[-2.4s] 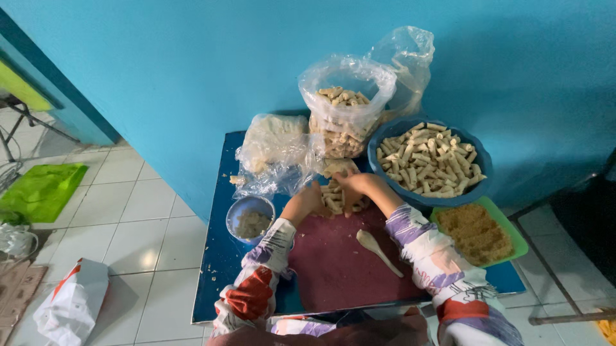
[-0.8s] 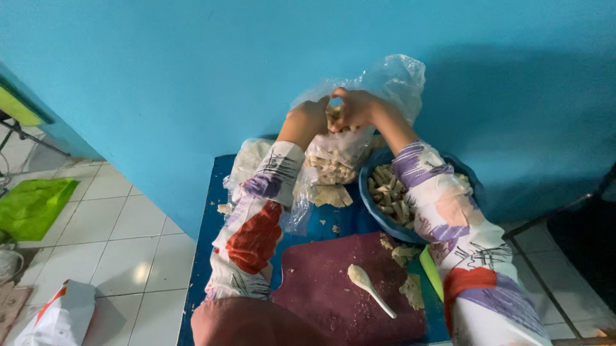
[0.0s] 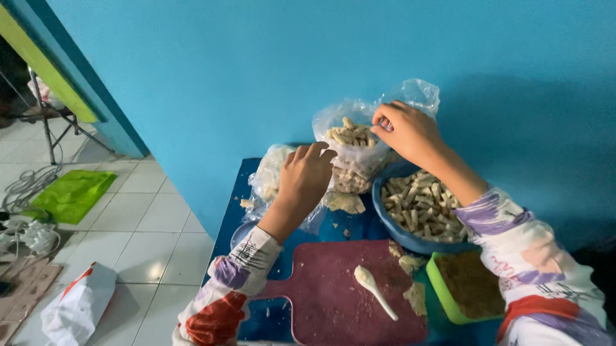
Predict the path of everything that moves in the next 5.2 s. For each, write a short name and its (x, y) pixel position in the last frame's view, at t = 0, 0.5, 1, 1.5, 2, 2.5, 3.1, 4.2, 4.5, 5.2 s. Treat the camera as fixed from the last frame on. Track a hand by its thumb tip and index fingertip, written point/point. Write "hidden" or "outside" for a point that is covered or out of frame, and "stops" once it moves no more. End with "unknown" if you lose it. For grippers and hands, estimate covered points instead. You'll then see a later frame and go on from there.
white plastic spoon: (372, 288) (373, 283) (371, 268) (269, 234) (268, 241) stops
clear plastic sheet: (310, 213) (310, 213) (310, 213) (310, 213) (294, 204) (313, 190) (431, 147) (443, 188) stops
left hand: (328, 165)/(335, 156) (313, 234)/(319, 223) (263, 256)/(263, 217) (267, 270)/(256, 231) (317, 277)/(320, 268) (315, 282)/(325, 260) (332, 271)/(337, 259) (360, 246)/(360, 232) (351, 255)/(344, 241) (257, 194)/(252, 180)
right hand: (374, 130)/(379, 125) (374, 279)/(385, 275) (376, 274)/(380, 268) (267, 225)/(272, 218) (328, 181)/(326, 189) (340, 166)/(342, 169) (457, 155)/(478, 152) (312, 221)/(315, 214) (290, 181)/(289, 176) (295, 194)/(282, 162)

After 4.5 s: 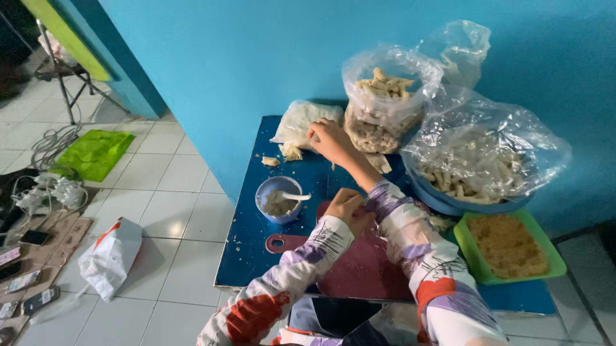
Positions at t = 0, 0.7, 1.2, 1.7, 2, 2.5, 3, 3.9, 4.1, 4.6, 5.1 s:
plastic bag of round pastry wrappers: (304, 123) (306, 123) (305, 119) (301, 113) (306, 102) (299, 103) (288, 98) (346, 169) (323, 207) (279, 206) (288, 218)
left hand: (372, 216)/(365, 202) (277, 153)/(272, 138) (288, 161)/(288, 143) (286, 162)/(289, 140) (289, 165)/(291, 143) (305, 179)/(299, 149) (309, 176)/(285, 133) (297, 147)/(282, 123) (296, 221)/(282, 167) (256, 208)/(252, 196) (299, 229)/(289, 200)
right hand: (311, 140)/(310, 135) (315, 155)/(302, 120) (306, 148)/(299, 114) (303, 122)/(303, 102) (316, 94)/(315, 80) (307, 111)/(309, 76) (302, 111)/(306, 83) (356, 172)/(358, 122) (329, 197)/(316, 160) (293, 286)/(278, 268) (359, 265)/(354, 265)

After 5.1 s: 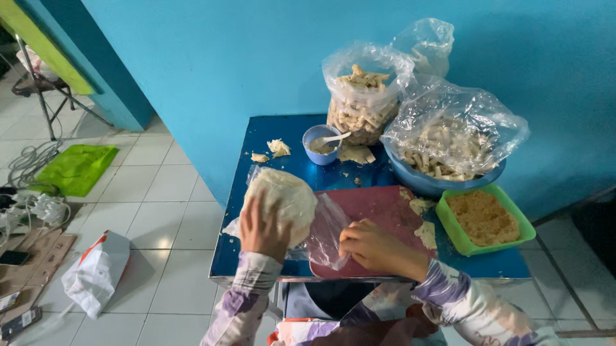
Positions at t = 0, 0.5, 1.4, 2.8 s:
left hand: (290, 222)/(279, 194) (304, 208)/(294, 187) (282, 202)/(281, 189) (268, 210)/(232, 200)
right hand: (349, 253)/(344, 253) (338, 201)/(344, 201) (344, 212)/(325, 213) (299, 222)/(288, 215)

